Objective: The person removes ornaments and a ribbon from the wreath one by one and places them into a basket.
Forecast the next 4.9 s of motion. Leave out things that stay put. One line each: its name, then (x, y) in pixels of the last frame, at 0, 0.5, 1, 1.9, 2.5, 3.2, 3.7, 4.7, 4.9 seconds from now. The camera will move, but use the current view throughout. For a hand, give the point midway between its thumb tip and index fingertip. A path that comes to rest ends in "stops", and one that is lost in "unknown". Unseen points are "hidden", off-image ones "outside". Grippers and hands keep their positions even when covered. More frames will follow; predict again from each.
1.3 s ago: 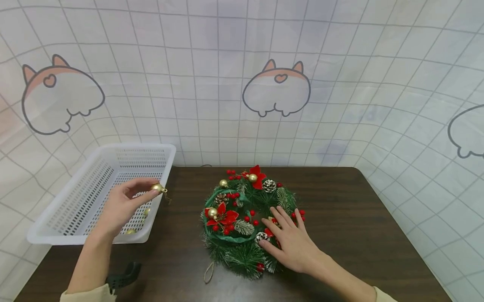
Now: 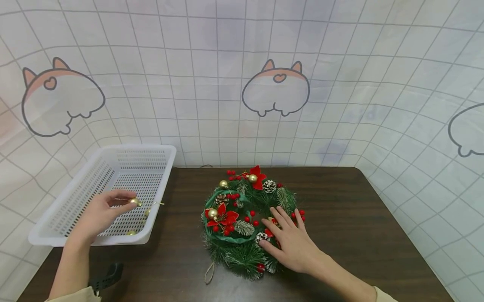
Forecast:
small gold ball ornament: (134, 202) (137, 228) stops
small gold ball ornament: (213, 213) (213, 213) (213, 213) (213, 213) (213, 213) (215, 214) (213, 214) (220, 225) (217, 228)
left hand: (142, 197) (143, 201) (151, 197) (189, 202) (211, 207) (217, 211) (216, 213) (222, 225) (219, 228)

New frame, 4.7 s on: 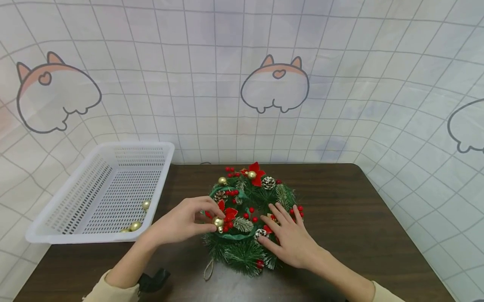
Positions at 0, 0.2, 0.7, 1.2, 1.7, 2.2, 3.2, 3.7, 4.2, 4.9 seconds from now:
small gold ball ornament: (219, 221) (216, 225) (203, 219) (204, 215) (214, 220) (224, 222) (232, 216) (217, 204) (195, 196) (165, 188)
left hand: (221, 222) (218, 225) (208, 220) (208, 214) (217, 220) (226, 222) (234, 215) (219, 203) (197, 195) (168, 188)

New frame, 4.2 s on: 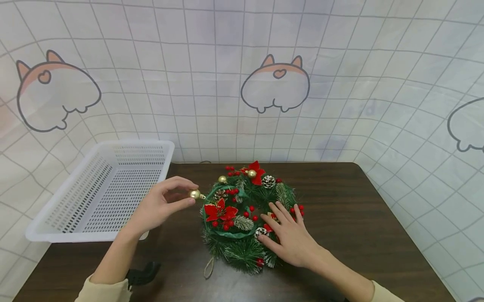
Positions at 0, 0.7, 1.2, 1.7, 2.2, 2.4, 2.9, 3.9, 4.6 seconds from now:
small gold ball ornament: (195, 195) (165, 187) (148, 187) (130, 190) (122, 196) (125, 198) (145, 214) stops
left hand: (197, 194) (169, 187) (152, 187) (137, 188) (131, 193) (133, 195) (143, 193) (188, 188) (212, 182)

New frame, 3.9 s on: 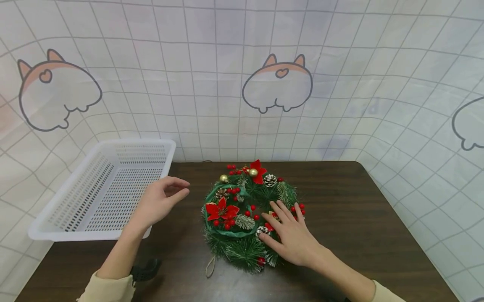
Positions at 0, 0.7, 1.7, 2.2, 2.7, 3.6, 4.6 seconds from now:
left hand: (190, 187) (214, 181) (224, 174) (226, 176) (225, 174) (230, 183) (226, 187)

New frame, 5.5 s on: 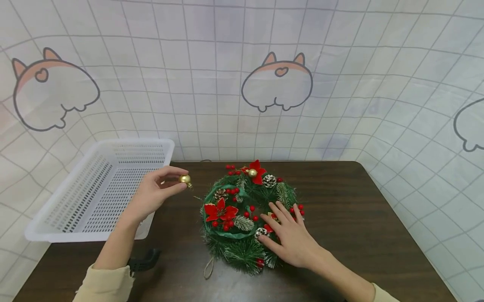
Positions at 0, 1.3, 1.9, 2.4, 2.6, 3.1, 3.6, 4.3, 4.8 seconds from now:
small gold ball ornament: (185, 179) (129, 175) (141, 211) stops
left hand: (189, 179) (136, 172) (134, 174) (144, 172) (151, 172) (175, 172) (197, 173) (225, 169) (238, 167)

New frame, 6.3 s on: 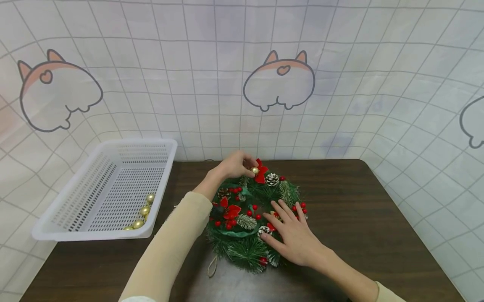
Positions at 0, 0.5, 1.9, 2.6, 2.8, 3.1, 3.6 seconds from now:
small gold ball ornament: (255, 170) (254, 169) (238, 158) (231, 156) (230, 157) (227, 157) (221, 156)
left hand: (255, 170) (255, 169) (239, 157) (233, 155) (232, 157) (229, 156) (224, 155)

